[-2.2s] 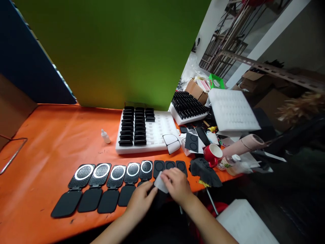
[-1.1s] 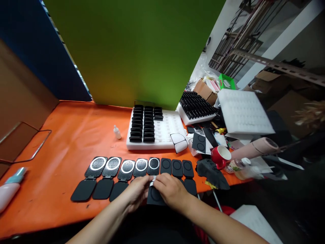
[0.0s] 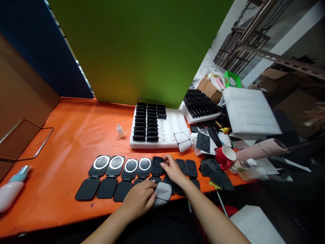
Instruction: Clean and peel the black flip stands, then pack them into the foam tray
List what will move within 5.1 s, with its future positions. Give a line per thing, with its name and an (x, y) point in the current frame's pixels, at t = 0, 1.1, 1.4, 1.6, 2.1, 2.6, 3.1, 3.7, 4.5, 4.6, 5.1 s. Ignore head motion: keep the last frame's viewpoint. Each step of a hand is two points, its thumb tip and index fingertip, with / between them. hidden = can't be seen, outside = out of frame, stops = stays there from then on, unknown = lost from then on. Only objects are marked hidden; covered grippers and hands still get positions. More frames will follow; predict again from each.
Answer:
white backing sheet: (162, 194) (162, 194) (162, 194) (162, 194) (162, 194) (162, 192) (180, 138) stops
white backing sheet: (203, 142) (203, 142) (203, 142) (203, 142) (203, 142) (203, 142) (203, 142) (205, 138) (154, 192) (153, 193) (148, 196)
black adhesive pad: hidden hidden hidden hidden hidden hidden hidden hidden (155, 187) (155, 185) (156, 169)
left hand: (155, 194)/(158, 195) (155, 194)/(159, 194) (155, 193)/(159, 194) (155, 194)/(159, 195) (155, 193)/(158, 193) (156, 192)/(157, 196) (158, 174)/(160, 167) (163, 183)/(165, 176) (153, 191)/(154, 195) (150, 196)/(151, 201) (142, 200)/(147, 197)
right hand: (163, 164)/(163, 161) (162, 164)/(163, 161) (163, 164)/(162, 161) (162, 163)/(162, 161) (162, 163)/(161, 160) (163, 156)/(164, 157) (182, 143)/(187, 134) (205, 143)/(203, 139) (158, 186)/(150, 186) (159, 185)/(154, 188) (165, 162)/(160, 162)

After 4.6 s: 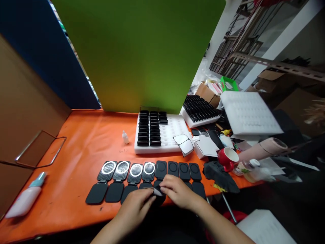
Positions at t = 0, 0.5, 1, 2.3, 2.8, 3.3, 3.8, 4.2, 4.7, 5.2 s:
white backing sheet: (158, 194) (154, 198) (154, 198) (154, 198) (154, 197) (149, 183) (139, 181) (180, 159) (173, 165) (173, 165)
black adhesive pad: (159, 186) (160, 171) (148, 171) (148, 171) (148, 171) (149, 168) stops
black adhesive pad: hidden (152, 210) (150, 210) (151, 210) (150, 209) (149, 196) (148, 190) (204, 156) (203, 157) (157, 176)
left hand: (155, 196)/(157, 202) (148, 201)/(152, 198) (146, 200)/(151, 194) (145, 199)/(150, 194) (145, 199)/(150, 194) (144, 188)/(145, 195) (149, 185)/(148, 189) (178, 161)/(176, 161) (173, 154)/(174, 160) (146, 170)/(147, 188)
right hand: (163, 186)/(158, 189) (168, 164)/(164, 164) (151, 171)/(153, 170) (153, 169)/(154, 171) (152, 169)/(153, 170) (156, 168)/(155, 169) (152, 189)/(147, 194) (215, 158)/(211, 158) (212, 166)/(208, 162) (164, 176)/(164, 174)

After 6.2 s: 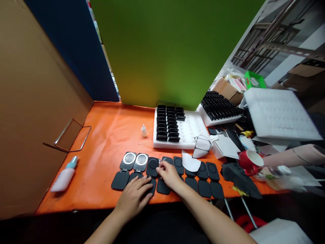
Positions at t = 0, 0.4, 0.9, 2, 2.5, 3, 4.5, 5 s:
white backing sheet: hidden hidden hidden hidden (231, 145) (230, 144) (171, 182) (147, 187)
black adhesive pad: hidden hidden hidden hidden hidden hidden (170, 180) (161, 179)
black adhesive pad: hidden hidden hidden hidden hidden hidden (163, 180) (135, 191)
right hand: (158, 169)/(159, 170) (158, 168)/(159, 169) (158, 167)/(158, 169) (157, 159)/(161, 163) (211, 157)/(211, 155) (227, 153)/(228, 147) (178, 185)/(171, 173) (168, 176)/(161, 174)

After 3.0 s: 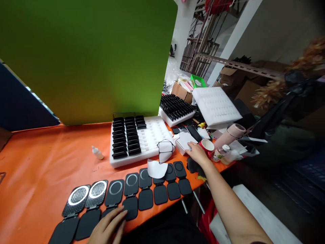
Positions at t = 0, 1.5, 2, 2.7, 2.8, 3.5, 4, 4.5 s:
white backing sheet: (187, 140) (117, 213) (86, 236) (88, 243) (88, 243) (89, 242) stops
black adhesive pad: hidden (122, 208) (106, 214) (92, 197) stops
black adhesive pad: hidden (114, 212) outside (82, 239) (83, 240) (84, 238) stops
right hand: (187, 149)/(187, 143) (133, 209)/(126, 197) (120, 204)/(109, 206) (98, 195)/(102, 195) stops

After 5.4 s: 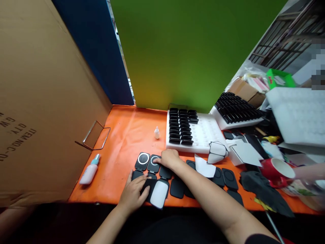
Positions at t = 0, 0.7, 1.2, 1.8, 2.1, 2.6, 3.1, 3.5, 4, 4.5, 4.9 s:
white backing sheet: (157, 193) (158, 194) (162, 200) (168, 204) (167, 202) (154, 191) (167, 210) (172, 213) (157, 194) (148, 186) (148, 187)
black adhesive pad: (149, 188) (150, 186) (156, 191) (161, 188) (160, 185) (178, 167) (164, 170) (163, 189) (157, 158) (141, 161) (141, 162)
left hand: (147, 188)/(152, 180) (151, 187)/(154, 181) (161, 191)/(158, 194) (165, 196)/(168, 197) (164, 195)/(165, 199) (149, 193)/(148, 201) (158, 207)/(160, 210) (159, 218)/(164, 218) (149, 199)/(154, 197) (142, 184)/(145, 181) (142, 184)/(145, 181)
right hand: (155, 159)/(162, 158) (156, 183)/(155, 179) (165, 193)/(158, 187) (170, 192)/(162, 189) (170, 187)/(166, 189) (187, 159)/(184, 163) (176, 175)/(175, 166) (165, 180)/(166, 170) (165, 159)/(166, 159) (146, 155)/(147, 155) (146, 155)/(147, 156)

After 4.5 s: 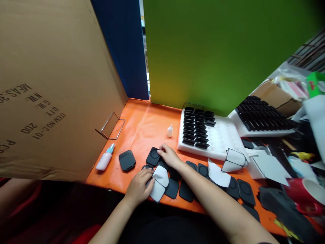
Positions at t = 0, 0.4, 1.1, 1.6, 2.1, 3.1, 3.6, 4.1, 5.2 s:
white backing sheet: (219, 175) (219, 175) (219, 175) (219, 175) (219, 175) (216, 165) (234, 160) hidden hidden
white backing sheet: (159, 183) (159, 183) (159, 183) (159, 183) (158, 182) (204, 178) (216, 180) (243, 201) hidden
pile of used backing sheets: (234, 160) (234, 160) (234, 160) (234, 160) (234, 160) (234, 160) (235, 156) (222, 178) hidden
right hand: (158, 151)/(159, 152) (158, 151)/(159, 152) (158, 151)/(158, 152) (158, 151)/(157, 153) (156, 152)/(157, 153) (214, 172)/(213, 168) (241, 164)/(255, 161) (270, 223)/(246, 199) unknown

